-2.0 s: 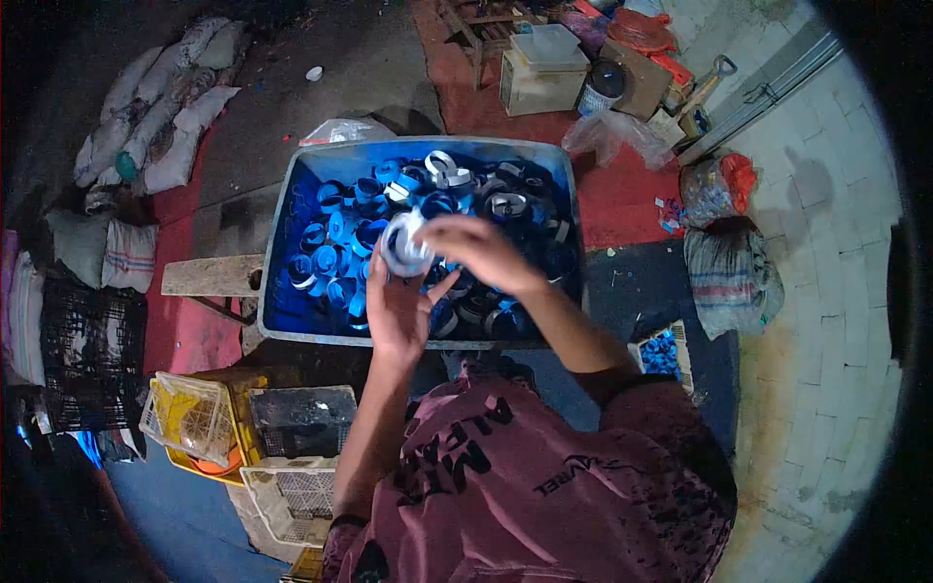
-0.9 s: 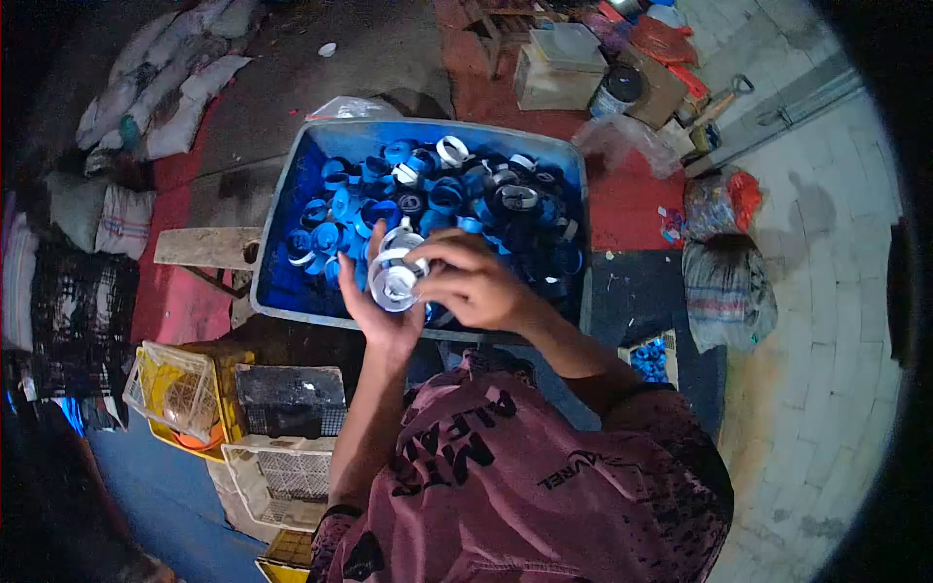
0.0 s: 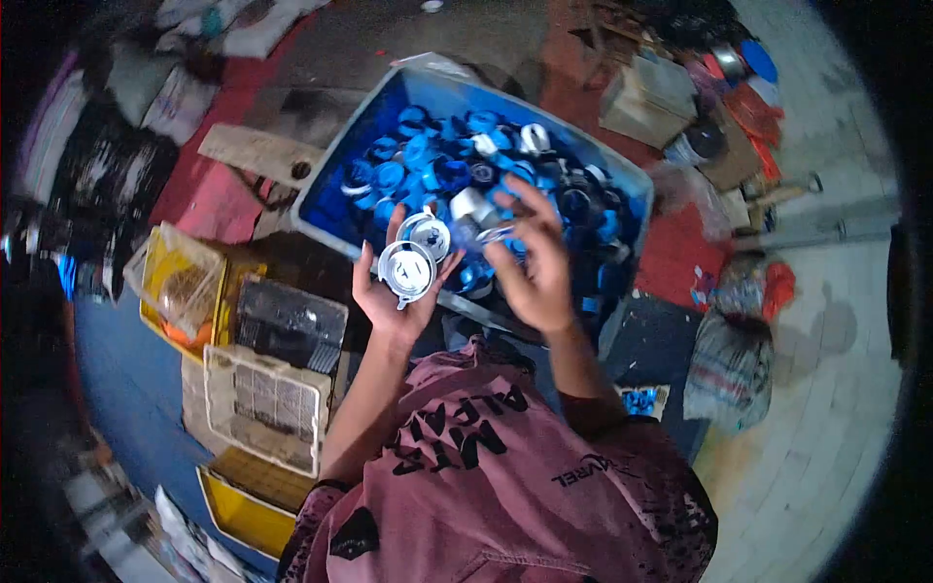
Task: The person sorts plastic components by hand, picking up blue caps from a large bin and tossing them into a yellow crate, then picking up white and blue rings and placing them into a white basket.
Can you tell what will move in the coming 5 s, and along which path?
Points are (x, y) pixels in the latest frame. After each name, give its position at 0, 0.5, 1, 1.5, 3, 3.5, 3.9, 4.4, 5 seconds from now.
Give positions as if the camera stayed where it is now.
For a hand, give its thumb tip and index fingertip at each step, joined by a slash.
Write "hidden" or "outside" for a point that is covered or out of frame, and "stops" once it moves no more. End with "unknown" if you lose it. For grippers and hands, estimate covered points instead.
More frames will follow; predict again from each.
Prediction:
white plastic lid: (424, 236) (270, 378) (276, 433) hidden hidden hidden hidden hidden hidden
white plastic lid: (407, 270) (272, 409) (264, 443) (261, 431) hidden hidden hidden hidden hidden
white and blue lid: (475, 219) (273, 371) (265, 422) (263, 413) hidden hidden hidden hidden hidden
white ring lid: (484, 144) hidden hidden hidden (491, 145) (522, 170) (457, 270) (441, 255) (427, 241)
left hand: (361, 244)/(402, 206) (250, 409)/(254, 368) (259, 446)/(259, 429) (260, 440)/(278, 423) (404, 304)/(431, 295) (430, 266)/(459, 255) (419, 237)/(453, 229) (391, 239)/(425, 220) (376, 224)/(414, 208)
right hand: (490, 246)/(497, 232) (284, 381)/(284, 370) (263, 418)/(268, 420) (269, 410)/(276, 397) (480, 199)/(473, 164) (530, 203)/(546, 165) (512, 281)/(516, 250) (479, 195)/(482, 184) (483, 171)/(501, 159)

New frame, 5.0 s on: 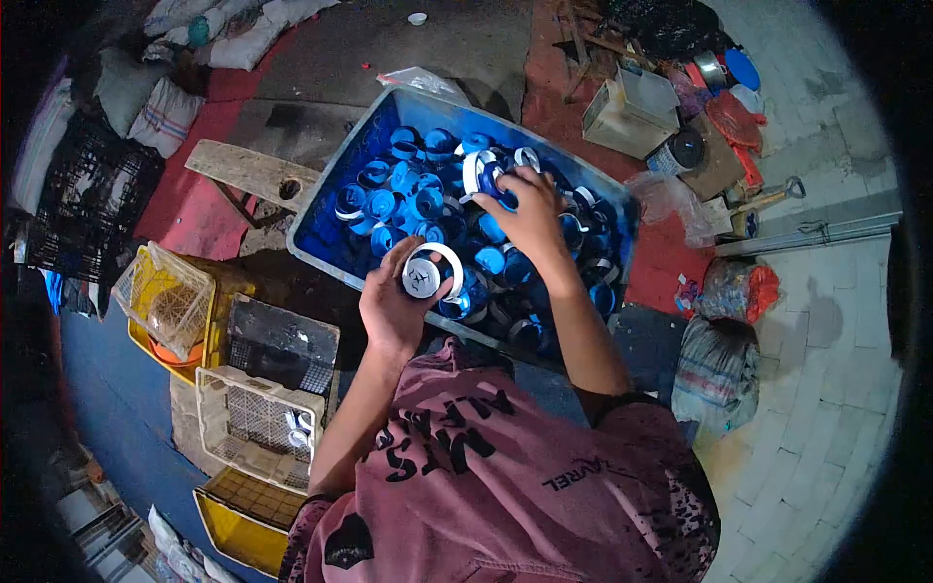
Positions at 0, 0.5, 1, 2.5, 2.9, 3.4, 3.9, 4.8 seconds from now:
white ring lid: (430, 274) (396, 282) (399, 279) (416, 263) (409, 277) (412, 282) (346, 329) hidden
white and navy ring lid: (485, 175) (411, 264) (410, 265) (433, 247) (421, 259) (424, 263) (353, 311) (255, 458)
white plastic lid: (526, 160) (526, 160) (525, 159) (378, 285) (374, 297) (376, 300) (340, 353) (277, 457)
white and blue lid: (585, 197) (585, 197) (585, 197) (585, 196) (566, 205) (543, 205) (384, 319) (269, 443)
left hand: (380, 258)/(415, 240) (366, 247)/(408, 235) (359, 251)/(395, 238) (348, 250)/(398, 223) (333, 268)/(383, 235) (335, 277)/(385, 245) (290, 347)/(326, 303) (249, 476)/(249, 456)
right hand: (480, 201)/(497, 188) (410, 298)/(420, 262) (507, 157)/(517, 153) (579, 194)/(584, 188) (566, 209)/(569, 198) (537, 237)/(550, 230) (369, 350)/(382, 339) (260, 462)/(255, 444)

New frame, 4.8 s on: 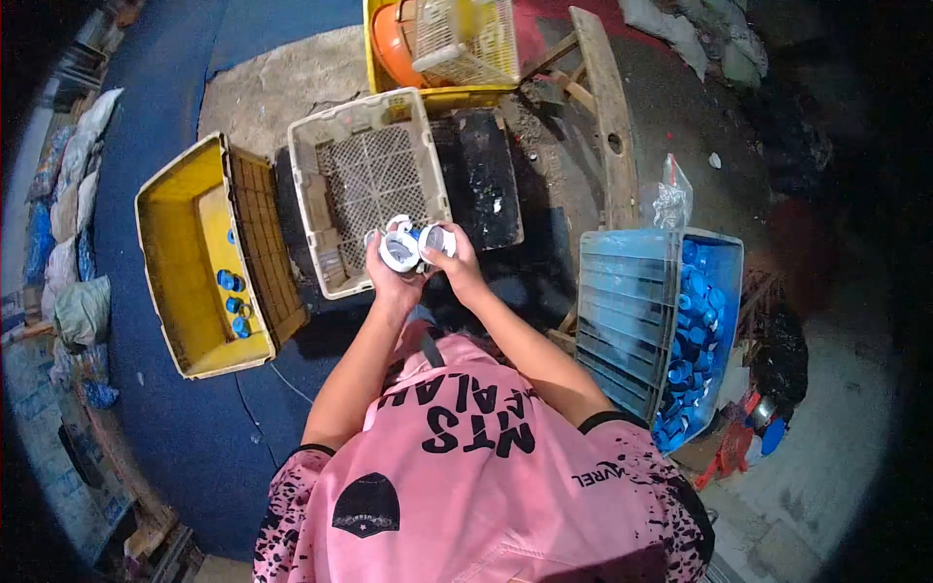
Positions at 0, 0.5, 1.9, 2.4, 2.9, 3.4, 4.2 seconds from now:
white and navy ring lid: (411, 233) (383, 229) hidden hidden hidden hidden hidden
white plastic lid: (399, 251) (371, 211) hidden hidden hidden hidden hidden
white and blue lid: (437, 243) (394, 205) hidden hidden hidden hidden hidden
left hand: (375, 234)/(402, 221) (351, 216)/(374, 224) (627, 273)/(632, 284) (663, 288)/(667, 297) (693, 258)/(692, 266) (713, 265)/(710, 272) (717, 306)/(717, 291)
right hand: (427, 250)/(434, 227) (402, 219)/(420, 215) (714, 336)/(716, 333) (677, 280)/(673, 273) (677, 279)/(678, 280) (713, 294)/(706, 299) (739, 340)/(729, 331)

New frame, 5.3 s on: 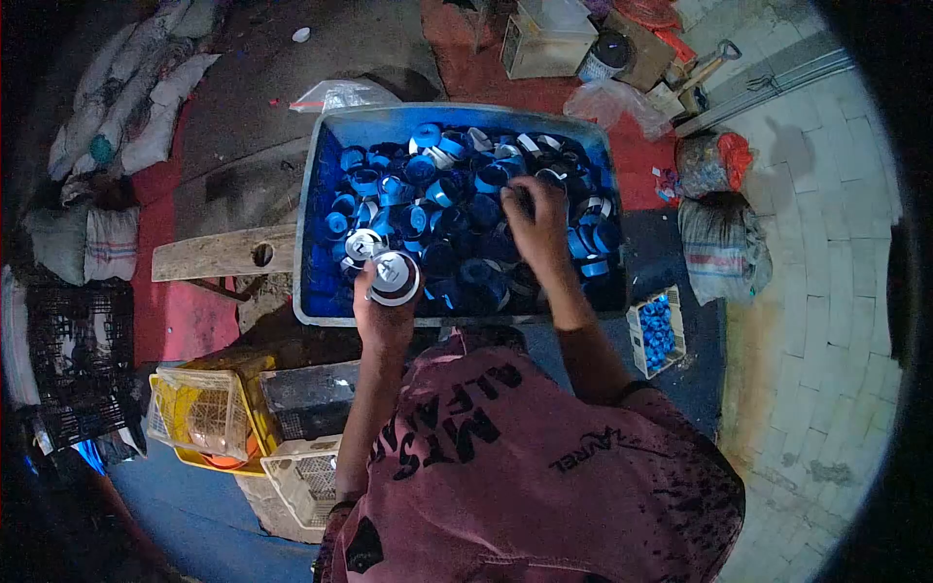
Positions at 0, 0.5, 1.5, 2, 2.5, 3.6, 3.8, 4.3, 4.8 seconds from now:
white and blue hinged lid: (391, 277) (361, 290) (355, 283) (389, 277) (411, 263) (397, 317) (382, 354) (348, 494) (356, 520)
white lid with blue band: hidden hidden hidden (527, 241) (427, 300) (436, 337) (427, 363) (372, 489) (373, 512)
white plastic lid: hidden hidden (472, 230) (472, 230) (472, 230) (453, 277) (419, 323) (341, 476) (349, 506)
left hand: (364, 267)/(386, 255) (342, 279)/(358, 268) (331, 277)/(349, 261) (371, 266)/(384, 254) (380, 266)/(413, 249) (374, 324)/(388, 298) (359, 366)/(372, 340) (343, 507)/(336, 490) (356, 529)/(349, 514)
right hand: (502, 194)/(515, 186) (405, 233)/(436, 185) (490, 230)/(484, 209) (527, 251)/(532, 238) (450, 333)/(446, 323) (466, 269)/(457, 256) (430, 323)/(418, 294) (348, 484)/(332, 462) (356, 514)/(350, 502)

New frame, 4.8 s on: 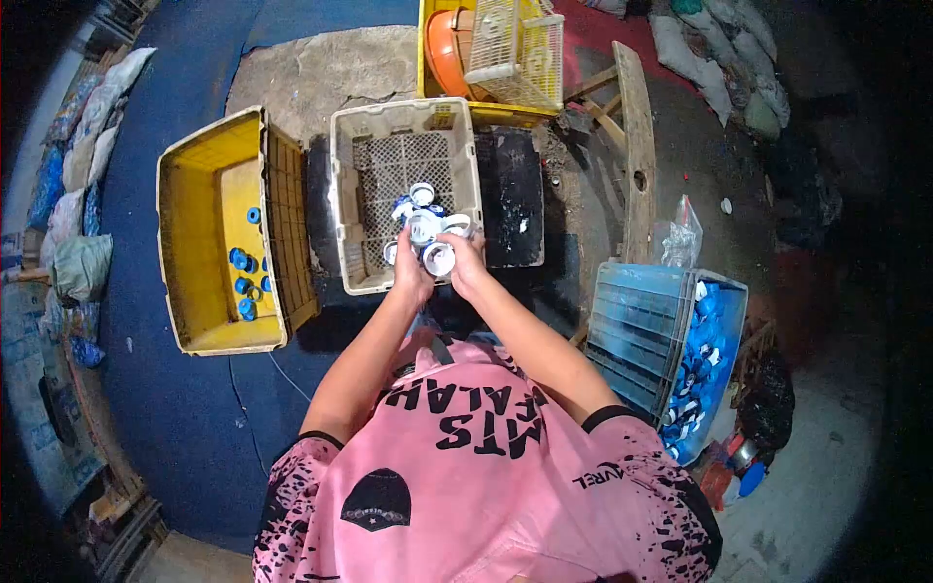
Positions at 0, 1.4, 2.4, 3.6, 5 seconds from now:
blue plastic cap: hidden (677, 428) (705, 425) (706, 398) (712, 396)
blue plastic cap: hidden hidden hidden (672, 433) (705, 404)
left hand: (407, 224)/(431, 218) (565, 252)/(573, 262) (702, 435)/(711, 419) (718, 383)/(708, 390) (720, 390)/(715, 386)
right hand: (441, 234)/(450, 225) (677, 420)/(681, 423) (703, 429)/(705, 423) (664, 439)/(673, 434) (702, 427)/(707, 425)

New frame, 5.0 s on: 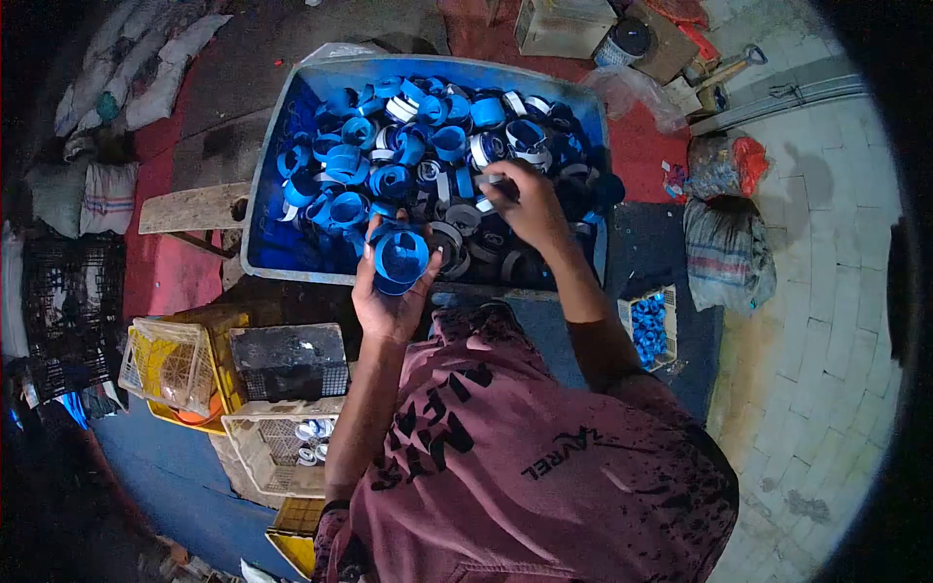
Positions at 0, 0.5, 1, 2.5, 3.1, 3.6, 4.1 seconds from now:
blue plastic cap: (388, 238) (373, 237) (291, 284) outside outside hidden hidden
blue plastic cap: (395, 275) (383, 275) (311, 307) outside outside hidden hidden
blue plastic cap: (402, 255) (391, 254) (310, 283) outside outside hidden hidden
blue plastic cap: (499, 189) (466, 176) (313, 286) outside (377, 580) hidden hidden
left hand: (361, 248)/(380, 213) (349, 251)/(364, 216) (274, 295)/(280, 264) outside outside outside/(393, 577) outside
right hand: (487, 187)/(488, 170) (463, 186)/(457, 156) (321, 306)/(316, 291) outside outside/(372, 576) (386, 579)/(369, 562) (393, 577)/(389, 571)

